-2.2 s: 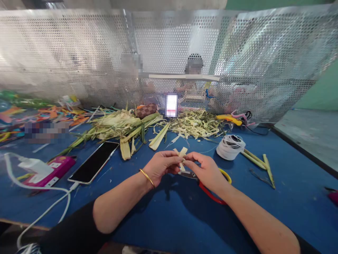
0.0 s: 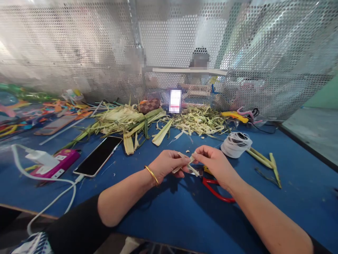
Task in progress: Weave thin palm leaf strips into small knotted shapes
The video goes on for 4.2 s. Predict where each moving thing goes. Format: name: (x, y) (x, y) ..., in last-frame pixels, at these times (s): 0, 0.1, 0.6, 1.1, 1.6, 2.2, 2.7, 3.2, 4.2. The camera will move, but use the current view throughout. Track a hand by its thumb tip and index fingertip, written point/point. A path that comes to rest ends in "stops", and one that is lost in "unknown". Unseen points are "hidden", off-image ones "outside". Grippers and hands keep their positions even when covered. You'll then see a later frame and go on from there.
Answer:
small knotted palm leaf cross: (188, 163) (188, 163) (184, 157) (182, 154) (183, 154) (185, 159) (184, 156) (186, 158) (191, 154)
left hand: (194, 159)/(190, 165) (195, 162)/(192, 165) (190, 156)/(186, 157) (184, 147)/(187, 153) (186, 151)/(186, 153) (190, 156)/(188, 161) (189, 155)/(186, 158) (190, 158)/(189, 161) (187, 153)/(186, 157)
right hand: (192, 154)/(194, 157) (192, 153)/(195, 158) (189, 160)/(193, 167) (190, 154)/(192, 161) (192, 155)/(190, 154) (192, 156)/(190, 160) (196, 148)/(191, 153) (191, 155)/(194, 161) (195, 149)/(198, 156)

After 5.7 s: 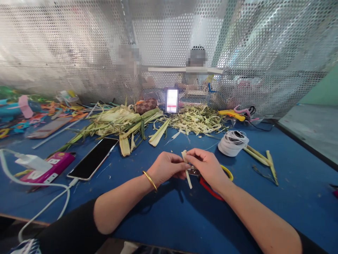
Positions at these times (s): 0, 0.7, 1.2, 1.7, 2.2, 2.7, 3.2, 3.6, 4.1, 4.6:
small knotted palm leaf cross: (186, 165) (182, 156) (178, 149) (179, 138) (179, 147) (177, 145) stops
pale tapered palm leaf strip: (272, 167) (272, 167) (272, 167) (272, 167) (272, 164) (301, 141) (178, 138) (188, 156) (188, 155) (187, 146)
left hand: (193, 165)/(188, 172) (186, 154)/(184, 163) (180, 148)/(180, 150) (179, 139)/(180, 143) (178, 145)/(179, 144) (179, 128)/(178, 126) (187, 135)/(182, 146) (198, 157)/(188, 158) (193, 149)/(192, 160) (192, 149)/(186, 158)
right hand: (185, 155)/(185, 160) (190, 152)/(191, 156) (185, 159)/(188, 170) (208, 167)/(209, 173) (270, 158)/(272, 159) (295, 152)/(292, 157) (181, 148)/(184, 151) (185, 147)/(191, 154) (191, 147)/(189, 142) (189, 146)/(193, 153)

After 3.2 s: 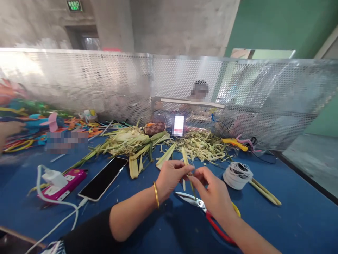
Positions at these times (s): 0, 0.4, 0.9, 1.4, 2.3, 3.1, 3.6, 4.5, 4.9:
pale tapered palm leaf strip: (187, 167) (196, 185) (196, 184) (195, 175) (197, 181) (197, 166) (185, 167) (176, 148) (178, 144)
scissors with red and yellow handles: (206, 208) (206, 208) (206, 208) (206, 208) (206, 208) (206, 208) (206, 208) (207, 203) (214, 200)
left hand: (196, 165)/(191, 175) (206, 188)/(196, 187) (201, 178)/(200, 190) (200, 178)/(194, 186) (195, 182)/(190, 187) (186, 156)/(185, 161) (192, 166)/(192, 173) (184, 146)/(183, 150) (184, 143)/(183, 146)
right hand: (190, 176)/(193, 179) (194, 175)/(199, 183) (199, 176)/(197, 170) (197, 175)/(200, 182) (202, 178)/(200, 184) (201, 170)/(205, 178) (191, 179)/(194, 187) (223, 212)/(203, 193) (224, 221)/(208, 193)

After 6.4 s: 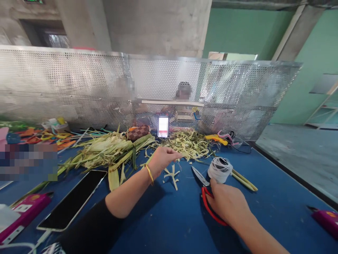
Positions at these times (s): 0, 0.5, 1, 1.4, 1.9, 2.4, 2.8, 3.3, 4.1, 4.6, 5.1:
pale tapered palm leaf strip: (180, 155) (186, 166) (182, 163) (184, 158) (184, 159) (192, 172) (189, 165) (183, 159) (183, 156) (185, 159) (179, 162)
scissors with red and yellow handles: (207, 188) (206, 190) (206, 190) (206, 190) (206, 190) (206, 190) (206, 190) (207, 189) (206, 180) (206, 182) (205, 186)
left hand: (182, 155)/(177, 160) (187, 166)/(184, 169) (179, 152)/(177, 157) (179, 144)/(180, 154) (188, 158)/(184, 165) (196, 172)/(190, 175) (192, 161)/(190, 170) (184, 157)/(184, 163) (182, 153)/(181, 158) (187, 160)/(187, 164) (185, 157)/(187, 158)
right hand: (211, 193)/(212, 192) (185, 168)/(190, 172) (187, 170)/(187, 175) (189, 166)/(188, 158) (186, 165)/(188, 162) (194, 158)/(194, 162) (193, 160)/(193, 166) (211, 193)/(208, 189) (201, 190)/(199, 174) (199, 188)/(196, 177) (214, 195)/(205, 183)

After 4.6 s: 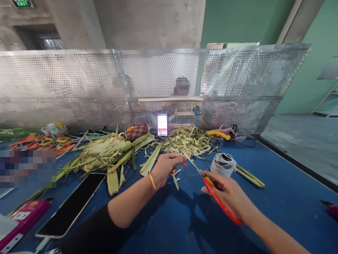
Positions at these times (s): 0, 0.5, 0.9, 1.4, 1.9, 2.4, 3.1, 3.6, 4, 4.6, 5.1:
pale tapered palm leaf strip: (184, 157) (178, 161) (181, 167) (184, 185) (180, 184) (180, 180) (185, 179) (185, 182) (179, 179) stops
scissors with red and yellow handles: (207, 181) (208, 184) (203, 189) stops
left hand: (186, 158)/(187, 162) (184, 156)/(186, 156) (187, 160)/(190, 158) (188, 184)/(186, 193) (186, 192)/(182, 195) (185, 191)/(183, 195) (184, 191)/(184, 188) (186, 191)/(184, 195) (184, 185)/(181, 193) (186, 192)/(183, 199) (185, 188)/(186, 197)
right hand: (200, 188)/(197, 175) (217, 193)/(207, 181) (191, 179)/(181, 175) (190, 203)/(183, 200) (189, 207)/(181, 205) (186, 195)/(183, 198) (186, 191)/(189, 195) (184, 194)/(187, 187) (187, 190)/(185, 187) (188, 194)/(183, 198) (188, 190)/(187, 196)

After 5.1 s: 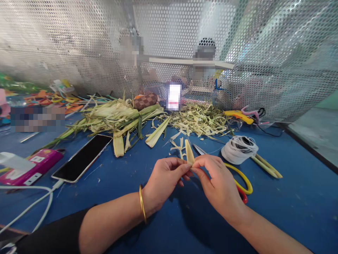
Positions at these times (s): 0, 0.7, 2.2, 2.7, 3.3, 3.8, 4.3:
left hand: (194, 164)/(193, 172) (200, 169)/(192, 176) (193, 163)/(191, 171) stops
right hand: (196, 166)/(194, 172) (194, 168)/(195, 160) (194, 166)/(193, 172) (192, 166)/(194, 168) (195, 169)/(189, 168) (195, 167)/(194, 172) (195, 166)/(196, 169)

